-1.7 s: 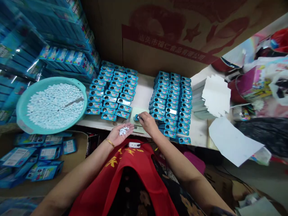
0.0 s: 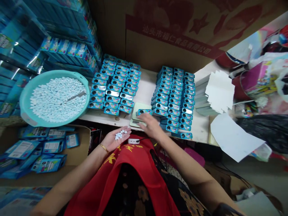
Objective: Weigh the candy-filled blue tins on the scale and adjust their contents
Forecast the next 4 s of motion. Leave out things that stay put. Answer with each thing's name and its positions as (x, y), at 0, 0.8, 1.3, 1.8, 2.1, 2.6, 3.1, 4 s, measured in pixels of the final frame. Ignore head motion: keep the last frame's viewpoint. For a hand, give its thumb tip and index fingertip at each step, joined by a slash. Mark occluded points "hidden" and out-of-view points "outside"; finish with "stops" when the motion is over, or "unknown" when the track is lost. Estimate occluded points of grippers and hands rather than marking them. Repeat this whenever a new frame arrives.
blue candy tin: (144, 112) (144, 112) (144, 112) (144, 112) (144, 112) (144, 112) (144, 112) (92, 117)
handful of white candies: (120, 134) (128, 123) (122, 134) (119, 138) (120, 135) (110, 136) (108, 137) (94, 134)
left hand: (122, 130)/(126, 127) (130, 116)/(136, 115) (125, 124)/(131, 123) (123, 130)/(125, 130) (123, 128)/(128, 127) (113, 130)/(115, 128) (110, 133)/(112, 128) (96, 129)/(96, 125)
right hand: (138, 124)/(136, 118) (140, 116)/(137, 115) (126, 134)/(123, 130) (123, 138)/(120, 137) (139, 119)/(136, 119) (154, 113)/(153, 110) (147, 117)/(148, 108) (94, 121)/(94, 117)

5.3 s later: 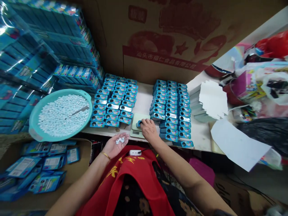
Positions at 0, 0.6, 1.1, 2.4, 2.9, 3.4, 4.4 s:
handful of white candies: (120, 140) (120, 151) (126, 140) hidden (73, 120) (75, 120) (132, 128)
left hand: (121, 135)/(125, 133) (121, 140)/(126, 140) (129, 133)/(132, 132) (88, 118)/(84, 117) (70, 117)/(71, 116) (74, 115)/(75, 117) (131, 123)/(134, 121)
right hand: (141, 127)/(140, 127) (123, 149)/(121, 148) (131, 138)/(128, 137) (164, 125)/(161, 124) (160, 129)/(157, 128) (147, 131)/(143, 131) (139, 126)/(137, 124)

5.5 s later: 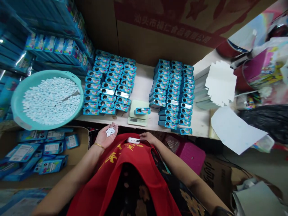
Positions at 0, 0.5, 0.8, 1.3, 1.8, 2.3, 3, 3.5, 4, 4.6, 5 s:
blue candy tin: (142, 111) (142, 111) (142, 111) (142, 108) (139, 67) (141, 64) stops
blue candy tin: (158, 103) (158, 103) (158, 103) (158, 103) (158, 103) (157, 102) (140, 106) stops
handful of white candies: (110, 131) (110, 133) (113, 132) (112, 132) (107, 140) (111, 129) (113, 132) (114, 131) (124, 136) (121, 134) (122, 127)
left hand: (110, 126)/(113, 123) (110, 128)/(114, 125) (113, 127)/(116, 124) (112, 126)/(115, 122) (106, 134)/(107, 130) (112, 125)/(114, 120) (114, 127)/(116, 123) (114, 127)/(118, 123) (125, 132)/(130, 129) (122, 130)/(126, 126) (123, 121)/(126, 122)
right hand: (140, 140)/(138, 138) (151, 119)/(152, 113) (143, 117)/(143, 108) (144, 109)/(142, 102) (140, 67)/(140, 62) (157, 104)/(156, 102) (142, 108)/(140, 109) (154, 109)/(150, 108) (132, 137)/(129, 136) (147, 105)/(146, 104) (146, 109)/(146, 100)

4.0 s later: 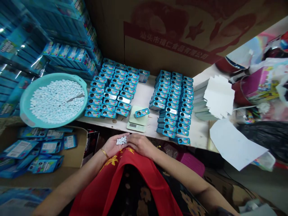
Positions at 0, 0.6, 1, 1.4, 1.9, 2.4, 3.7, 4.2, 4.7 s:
blue candy tin: (142, 113) (141, 113) (141, 113) (142, 113) (139, 112) (136, 119) (141, 116) stops
handful of white candies: (122, 140) (119, 138) (121, 131) (111, 136) (118, 130) (125, 122) (117, 129) (113, 134) (120, 135)
left hand: (123, 137)/(128, 134) (120, 134)/(125, 131) (123, 126)/(125, 126) (113, 130)/(115, 130) (119, 124)/(122, 124) (126, 115)/(128, 116) (119, 125)/(121, 123) (115, 129)/(116, 128) (123, 132)/(126, 128)
right hand: (130, 142)/(126, 140) (147, 112)/(146, 111) (146, 116)/(145, 107) (146, 117)/(147, 107) (143, 116)/(142, 110) (141, 121)/(138, 113) (143, 119)/(145, 112) unknown

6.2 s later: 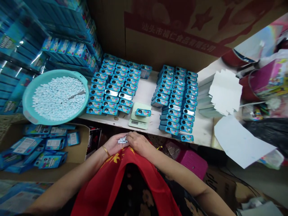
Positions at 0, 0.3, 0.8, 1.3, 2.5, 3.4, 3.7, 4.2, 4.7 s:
blue candy tin: (143, 113) (143, 113) (142, 109) (146, 73) stops
blue candy tin: (160, 102) (160, 102) (160, 102) (160, 102) (160, 102) (145, 113) (142, 114) (142, 113) (146, 113)
handful of white candies: (122, 140) (124, 138) (122, 130) (117, 130) (119, 135) (119, 132) (128, 122) (133, 119) (137, 115)
left hand: (126, 135)/(129, 134) (126, 134)/(130, 132) (124, 124)/(126, 124) (119, 125)/(120, 123) (121, 130)/(124, 128) (120, 126)/(123, 124) (128, 115)/(132, 116) (138, 109)/(141, 110) (140, 108)/(144, 109)
right hand: (128, 142)/(126, 141) (137, 129)/(133, 127) (144, 111)/(142, 104) (149, 76)/(146, 71) (155, 120)/(153, 118) (149, 118)/(151, 109) (148, 117)/(146, 110) (144, 122)/(135, 117) (148, 121)/(139, 115)

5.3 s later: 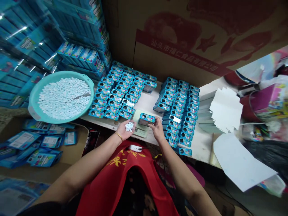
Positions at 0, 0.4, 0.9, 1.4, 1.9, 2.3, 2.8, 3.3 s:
handful of white candies: (129, 127) (122, 136) (117, 144) (123, 135) (121, 134) (114, 136) (115, 137) (118, 144)
left hand: (130, 120)/(133, 120) (122, 130)/(125, 130) (122, 137)/(126, 136) (125, 129)/(127, 129) (123, 129)/(125, 128) (115, 131)/(117, 129) (116, 132)/(118, 131) (122, 137)/(124, 136)
right hand: (149, 123)/(152, 118) (138, 139)/(136, 132) (121, 146)/(119, 144) (134, 131)/(131, 129) (145, 119)/(142, 119) (159, 124)/(158, 123) (146, 120)/(143, 119) (123, 145)/(120, 142)

